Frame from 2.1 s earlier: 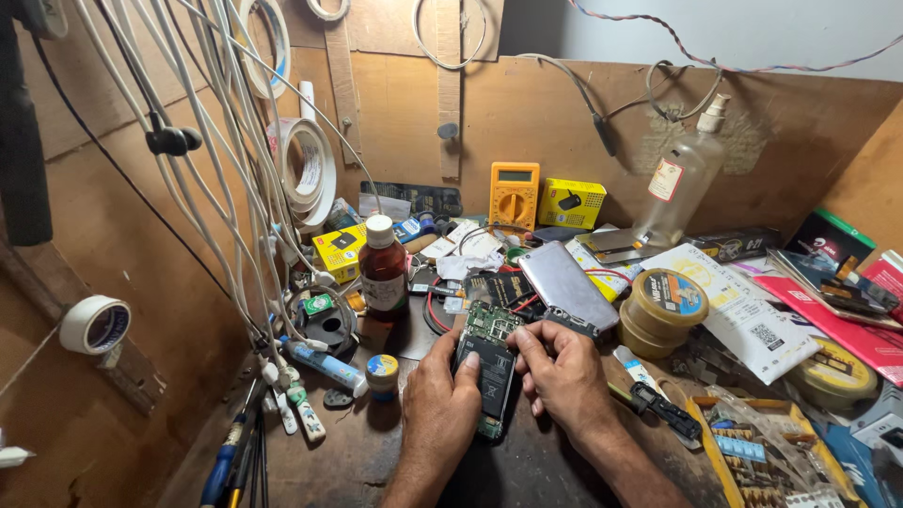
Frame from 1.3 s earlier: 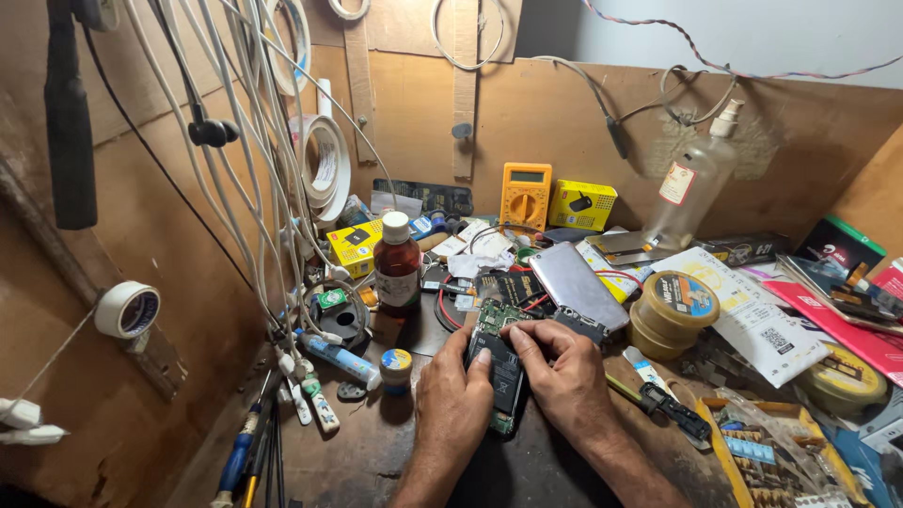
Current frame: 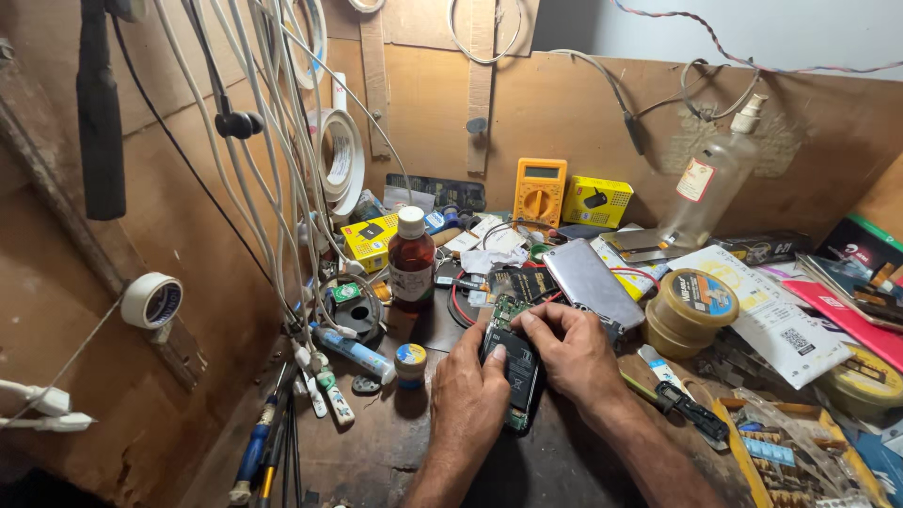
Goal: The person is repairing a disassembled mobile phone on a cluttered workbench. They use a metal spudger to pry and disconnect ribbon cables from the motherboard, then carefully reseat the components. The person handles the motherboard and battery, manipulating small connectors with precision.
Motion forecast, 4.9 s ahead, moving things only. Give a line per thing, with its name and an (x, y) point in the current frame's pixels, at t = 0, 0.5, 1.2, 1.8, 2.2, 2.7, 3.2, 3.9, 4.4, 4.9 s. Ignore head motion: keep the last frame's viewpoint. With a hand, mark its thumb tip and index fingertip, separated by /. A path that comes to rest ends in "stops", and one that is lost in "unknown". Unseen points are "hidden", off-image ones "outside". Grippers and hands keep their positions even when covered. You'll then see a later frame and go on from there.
opened mobile phone with exposed motherboard and battery: (514, 363) (514, 361) (511, 362) (516, 360) (533, 351) (542, 323) (548, 328) (520, 335) (522, 335) (535, 325)
left hand: (500, 347)/(485, 317) (501, 350)/(485, 318) (499, 350)/(485, 318) (501, 345)/(499, 312) (510, 337)/(505, 305) (538, 316)/(526, 288) (538, 320)/(525, 304) (504, 324)/(496, 311) (506, 326)/(504, 314) (452, 337)/(464, 302)
right hand: (524, 317)/(514, 327) (524, 316)/(519, 325) (522, 317)/(514, 324) (565, 298)/(562, 298) (571, 303)/(564, 315) (582, 332)/(562, 330) (630, 307)/(657, 304) (295, 444)/(316, 434) (299, 449)/(323, 437) (407, 353)/(406, 325)

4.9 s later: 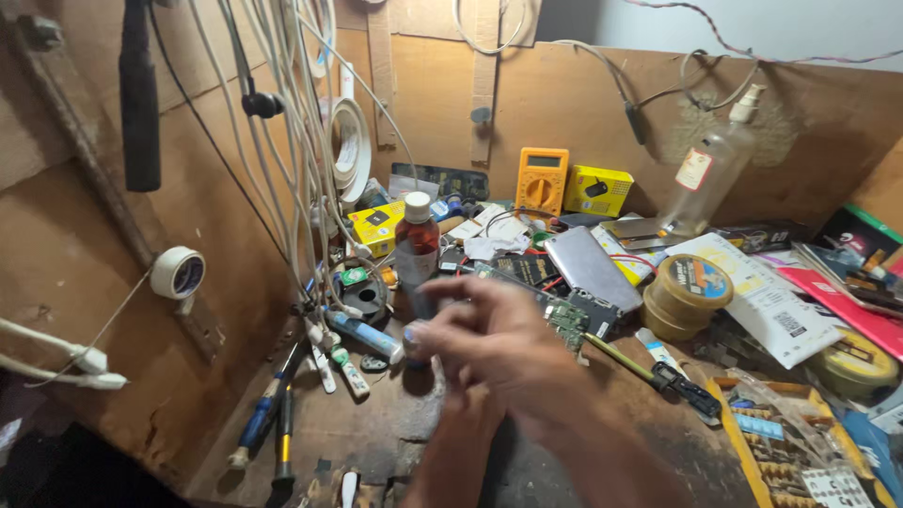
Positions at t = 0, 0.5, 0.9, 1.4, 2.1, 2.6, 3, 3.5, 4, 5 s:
opened mobile phone with exposed motherboard and battery: (543, 310) (516, 315) (517, 315) (513, 318) (515, 326) (516, 326) (516, 325) (513, 327) (517, 326) (518, 320)
thin black metal tweezers (prying tool): hidden (629, 270) (609, 282) (571, 313) (558, 319) (557, 320) (560, 316) (558, 317) (552, 321) (651, 288)
left hand: (464, 320)/(475, 288) (502, 302)/(499, 290) (503, 302)/(501, 292) (504, 305)/(498, 295) (508, 309)/(504, 302) (511, 309)/(505, 300) (509, 310)/(504, 302) (509, 310)/(505, 300) (512, 309)/(506, 301) (507, 305)/(505, 290)
right hand: (424, 330)/(422, 305) (606, 269)/(602, 273) (593, 291)/(594, 297) (578, 327)/(570, 308) (569, 333)/(568, 320) (570, 333)/(568, 322) (570, 331)/(570, 320) (572, 334)/(569, 321) (570, 340)/(575, 328) (645, 273)/(614, 286)

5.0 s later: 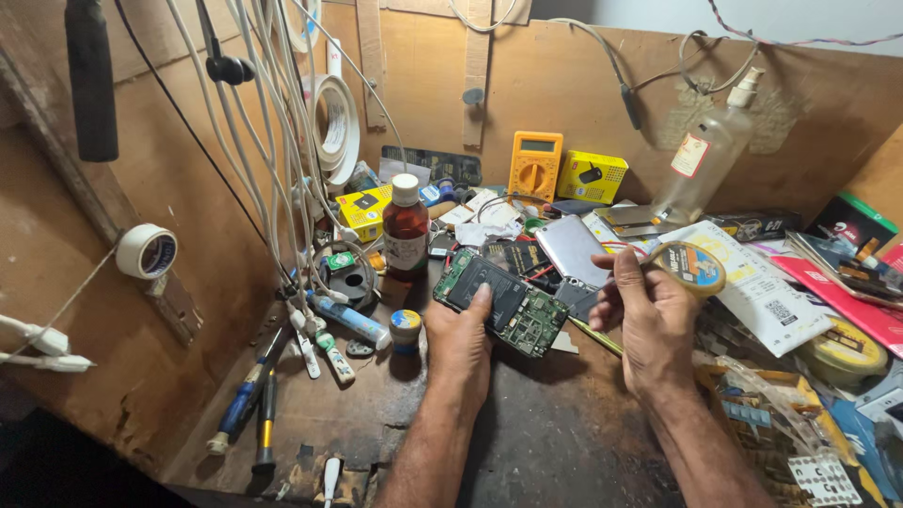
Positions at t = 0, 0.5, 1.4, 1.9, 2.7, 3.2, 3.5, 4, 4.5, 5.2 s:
opened mobile phone with exposed motherboard and battery: (499, 302) (499, 303) (496, 299) (495, 299) (493, 294) (494, 287) (491, 275) (492, 279) (487, 274) (509, 282)
thin black metal tweezers (prying tool): (635, 268) (636, 284) (626, 287) (626, 288) (629, 279) (618, 288) (611, 285) (619, 287) (630, 277) (603, 282)
left hand: (488, 286)/(486, 271) (484, 287)/(480, 272) (480, 284)/(476, 272) (480, 284)/(476, 271) (478, 282)/(463, 272) (482, 276)/(465, 273) (482, 263)/(473, 262) (480, 263)/(472, 253) (474, 259)/(466, 247) (494, 265)/(458, 256)
right hand: (629, 254)/(597, 267) (608, 281)/(606, 274) (598, 289)/(597, 277) (597, 290)/(598, 278) (595, 279)/(596, 268) (582, 279)/(589, 273) (577, 275)/(583, 272) (584, 276)/(590, 272) (614, 263)/(611, 263) (565, 285)/(574, 302)

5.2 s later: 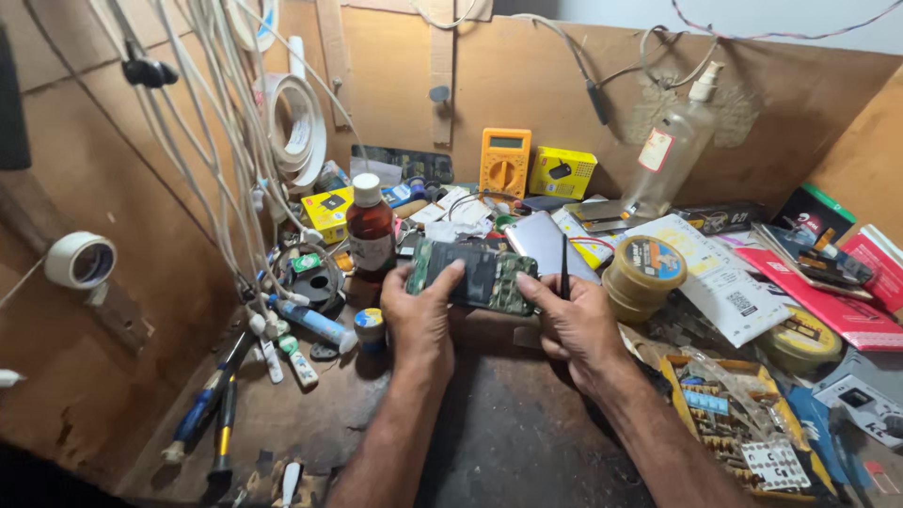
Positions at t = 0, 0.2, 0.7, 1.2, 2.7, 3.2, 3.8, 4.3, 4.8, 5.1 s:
opened mobile phone with exposed motherboard and battery: (473, 278) (487, 300) (498, 340) (490, 332) (488, 340) (467, 323) (490, 323) stops
thin black metal tweezers (prying tool): (564, 275) (585, 266) (601, 263) (552, 277) (522, 298) (548, 257) (603, 275) (608, 264) stops
left hand: (456, 261)/(423, 253) (474, 283)/(452, 261) (505, 323)/(495, 284) (496, 316)/(485, 278) (492, 319)/(479, 288) (467, 300)/(458, 274) (477, 296)/(472, 263) stops
right hand: (527, 279)/(537, 296) (547, 270)/(547, 279) (573, 263)/(559, 276) (528, 283)/(531, 271) (527, 306)/(515, 284) (525, 254)/(535, 248) (620, 248)/(574, 263) (584, 258)/(579, 261) (572, 260)/(567, 258) (574, 259)/(566, 259)

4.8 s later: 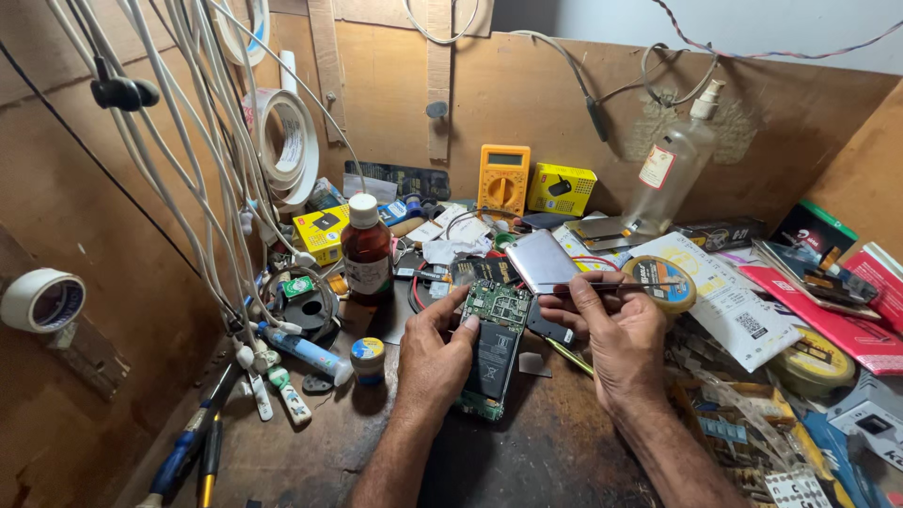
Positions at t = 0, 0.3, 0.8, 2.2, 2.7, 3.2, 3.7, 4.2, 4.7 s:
opened mobile phone with exposed motherboard and battery: (490, 349) (489, 348) (491, 348) (477, 342) (475, 341) (473, 338) (481, 355) stops
thin black metal tweezers (prying tool): (615, 285) (610, 286) (605, 288) (555, 290) (548, 337) (545, 381) stops
left hand: (473, 320)/(469, 287) (474, 321)/(470, 285) (493, 312)/(471, 284) (508, 345)/(451, 275) (509, 344)/(448, 274) (510, 345)/(437, 274) (479, 326)/(461, 288) (478, 331)/(463, 287) (477, 332)/(455, 280)
right hand: (576, 281)/(569, 279) (577, 280)/(568, 280) (583, 279)/(565, 283) (531, 307)/(558, 336) (525, 331)/(558, 342) (490, 294)/(497, 288) (491, 315)/(499, 292) (488, 322)/(499, 287) (502, 297)/(501, 286)

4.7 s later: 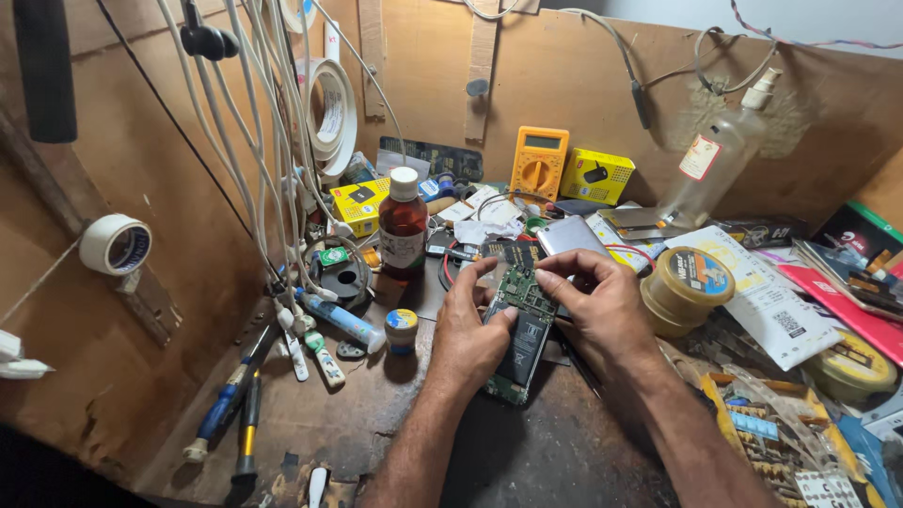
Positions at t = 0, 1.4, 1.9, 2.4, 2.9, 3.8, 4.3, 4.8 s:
thin black metal tweezers (prying tool): (581, 367) (581, 367) (596, 332) (632, 260) (622, 285) (611, 290) (606, 294) (605, 296)
left hand: (513, 312)/(493, 260) (504, 307)/(495, 269) (503, 305)/(494, 266) (500, 301)/(489, 260) stops
right hand: (540, 279)/(539, 269) (569, 330)/(585, 331) (589, 345)/(610, 351) (607, 289)/(599, 278) (596, 288)/(596, 280) (593, 292)/(587, 286) stops

